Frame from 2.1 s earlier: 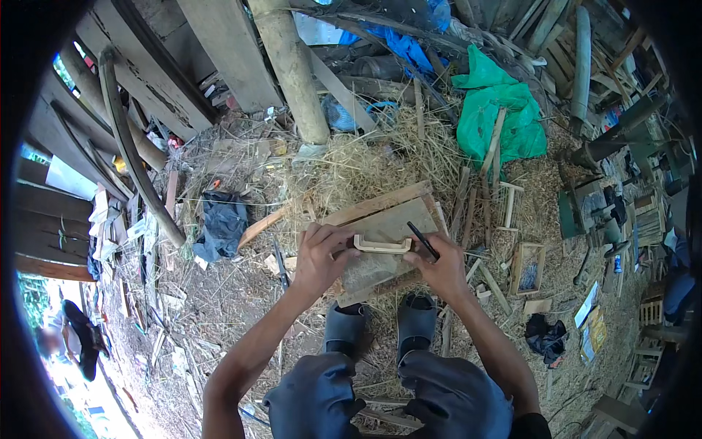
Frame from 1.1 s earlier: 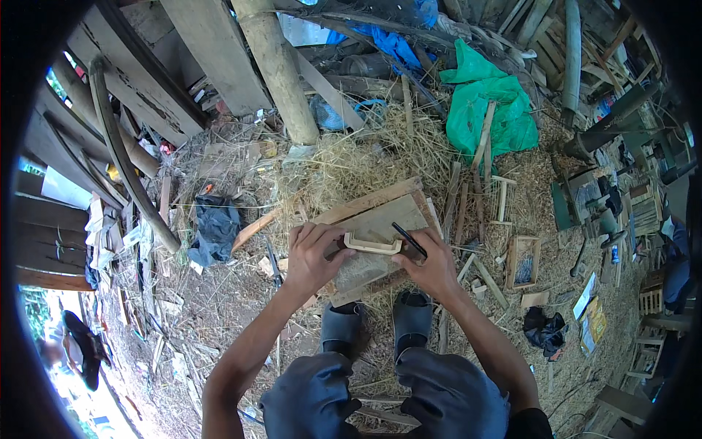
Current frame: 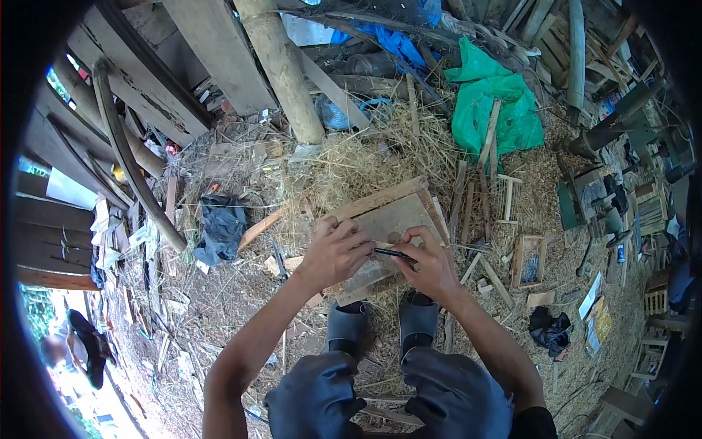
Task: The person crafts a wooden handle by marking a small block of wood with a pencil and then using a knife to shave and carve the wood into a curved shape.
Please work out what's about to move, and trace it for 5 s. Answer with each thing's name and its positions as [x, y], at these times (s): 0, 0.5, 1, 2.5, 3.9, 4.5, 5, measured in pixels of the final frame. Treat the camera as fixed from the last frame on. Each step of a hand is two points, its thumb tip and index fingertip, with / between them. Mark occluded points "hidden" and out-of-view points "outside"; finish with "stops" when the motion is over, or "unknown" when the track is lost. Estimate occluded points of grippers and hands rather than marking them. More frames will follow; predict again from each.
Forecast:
black pen: [393, 254] [437, 235] [419, 228] [416, 222] [393, 278] [394, 276] [400, 279]
left hand: [366, 257]/[371, 247] [365, 257]/[372, 248] [365, 254]/[372, 248] [362, 247]/[356, 229] [354, 267]/[351, 260] [355, 261]/[354, 250] [355, 264]/[350, 257]
right hand: [399, 260]/[398, 250] [416, 241]/[416, 233] [405, 245]/[407, 238] [404, 245]/[412, 239] [413, 268]/[404, 254] stops

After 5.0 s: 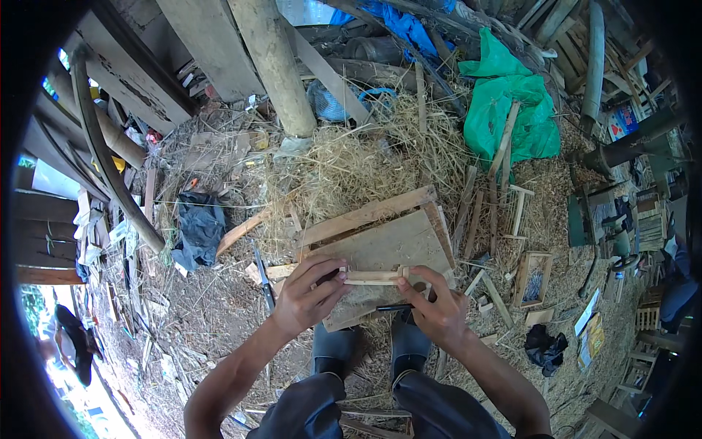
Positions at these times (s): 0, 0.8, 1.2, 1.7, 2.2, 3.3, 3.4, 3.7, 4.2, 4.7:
black pen: [397, 307] [422, 286] [424, 278] [420, 269] [418, 268] [409, 252] [399, 259] [389, 262] [389, 250] [385, 249]
left hand: [345, 289]/[340, 282] [350, 289]/[336, 262] [348, 287]/[340, 268] [351, 287]/[343, 277] [359, 289]/[347, 269] [362, 281]/[342, 274] stops
right hand: [419, 296]/[404, 281] [412, 287]/[414, 271] [407, 286]/[414, 265] [401, 281]/[414, 265] [400, 282]/[415, 266] [391, 252]/[387, 255] [376, 267]/[377, 264] [370, 271]/[369, 266] [367, 258]/[370, 255] [364, 259]/[367, 256]

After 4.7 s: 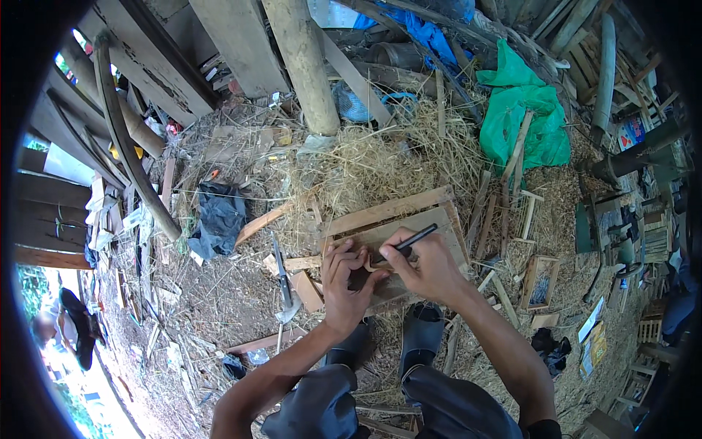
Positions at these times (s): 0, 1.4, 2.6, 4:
black pen: [408, 241] [450, 233] [433, 233] [377, 224]
rough wooden handle blank: [384, 266] [398, 263] [397, 259] [380, 262]
right hand: [388, 250]/[391, 247] [428, 249]/[437, 245] [424, 248]/[429, 244] [370, 243]/[376, 240]

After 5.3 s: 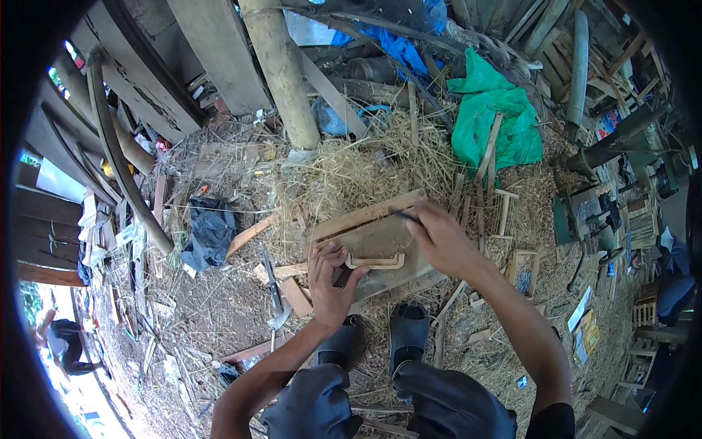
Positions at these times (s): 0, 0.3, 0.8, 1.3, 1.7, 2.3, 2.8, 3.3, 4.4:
black pen: [408, 216] [402, 258] [413, 248] [425, 212] [443, 171] [413, 221] [388, 234] [395, 251] [395, 251]
finished curved wooden handle: [375, 266] [378, 263] [407, 224] [411, 237] stops
rough wooden handle blank: [375, 261] [375, 260] [374, 262] [367, 252] [310, 221] [359, 237] [372, 248] stops
steel carving knife: [271, 279] [271, 279] [271, 279] [271, 279] [271, 279] [271, 279] [271, 279] [271, 279] [432, 160]
left hand: [363, 269]/[346, 259] [360, 269]/[343, 248] [360, 275]/[360, 255] [348, 273]/[348, 248] [290, 239]/[296, 206] [354, 234]/[352, 225] [347, 250]/[342, 233] [269, 263]/[270, 255] [356, 246]/[376, 234]
right hand: [409, 231]/[413, 226] [407, 269]/[401, 248] [419, 262]/[422, 245] [406, 265]/[401, 241] [410, 229]/[404, 215] [422, 245]/[425, 238] [402, 259]/[401, 242] [285, 281]/[280, 280] [425, 212]/[421, 214]

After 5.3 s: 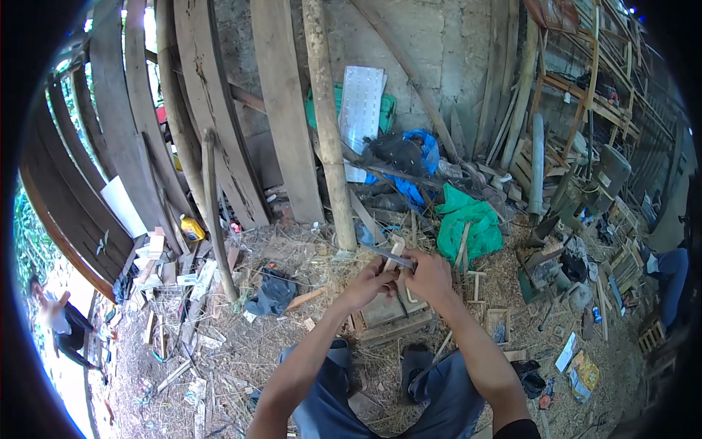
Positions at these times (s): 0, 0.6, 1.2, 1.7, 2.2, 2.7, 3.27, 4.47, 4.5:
rough wooden handle blank: [393, 258] [391, 257] [396, 261] [396, 272] [389, 271] [383, 264] [373, 259] [361, 261] [361, 261]
steel carving knife: [391, 257] [380, 268] [383, 266] [395, 263] [417, 260] [410, 251] [415, 233] [377, 252] [377, 252]
left hand: [394, 273]/[398, 267] [393, 276]/[396, 280] [394, 277]/[391, 283] [395, 282]/[390, 286] [389, 280]/[388, 276] [382, 271]/[376, 272] [364, 244]/[371, 250] [336, 230]/[336, 259] [334, 230]/[335, 258]
right hand: [405, 273]/[407, 261] [412, 267]/[414, 266] [411, 269]/[414, 267] [420, 267]/[422, 266] [401, 268]/[404, 259] [402, 256]/[405, 259] [391, 259]/[392, 254] [381, 283]/[384, 247] [381, 282]/[384, 247]

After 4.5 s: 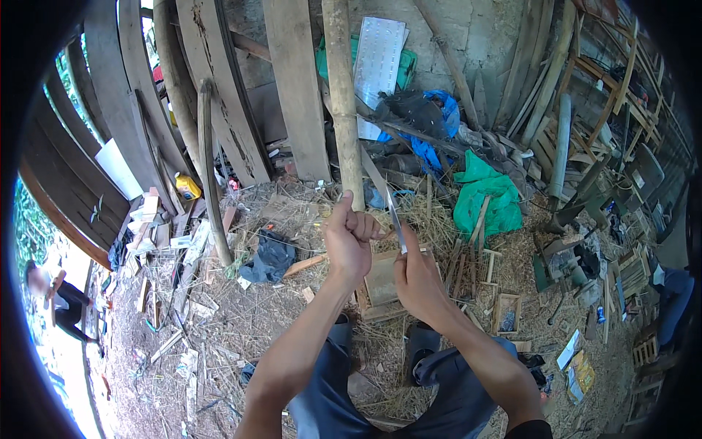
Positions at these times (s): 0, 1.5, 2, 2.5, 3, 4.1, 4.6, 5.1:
rough wooden handle blank: [375, 235] [386, 247] [375, 238] [376, 240] [384, 245] [375, 236] [379, 237] [384, 232]
steel carving knife: [397, 225] [393, 253] [398, 225] [397, 228] [397, 224] [400, 220] [402, 220] [425, 208]
left hand: [343, 193]/[342, 230] [375, 214]/[363, 249] [339, 205]/[336, 236] [340, 200]/[341, 235] [360, 204]/[351, 242] [335, 202]/[332, 232] [338, 202]/[339, 232] [345, 196]/[371, 212]
right hand: [398, 262]/[404, 218] [395, 249]/[387, 245] [406, 256]/[405, 225] [402, 260]/[406, 226] [394, 261]/[406, 235] [408, 252]/[408, 226] [408, 254]/[406, 226] [416, 234]/[415, 232]

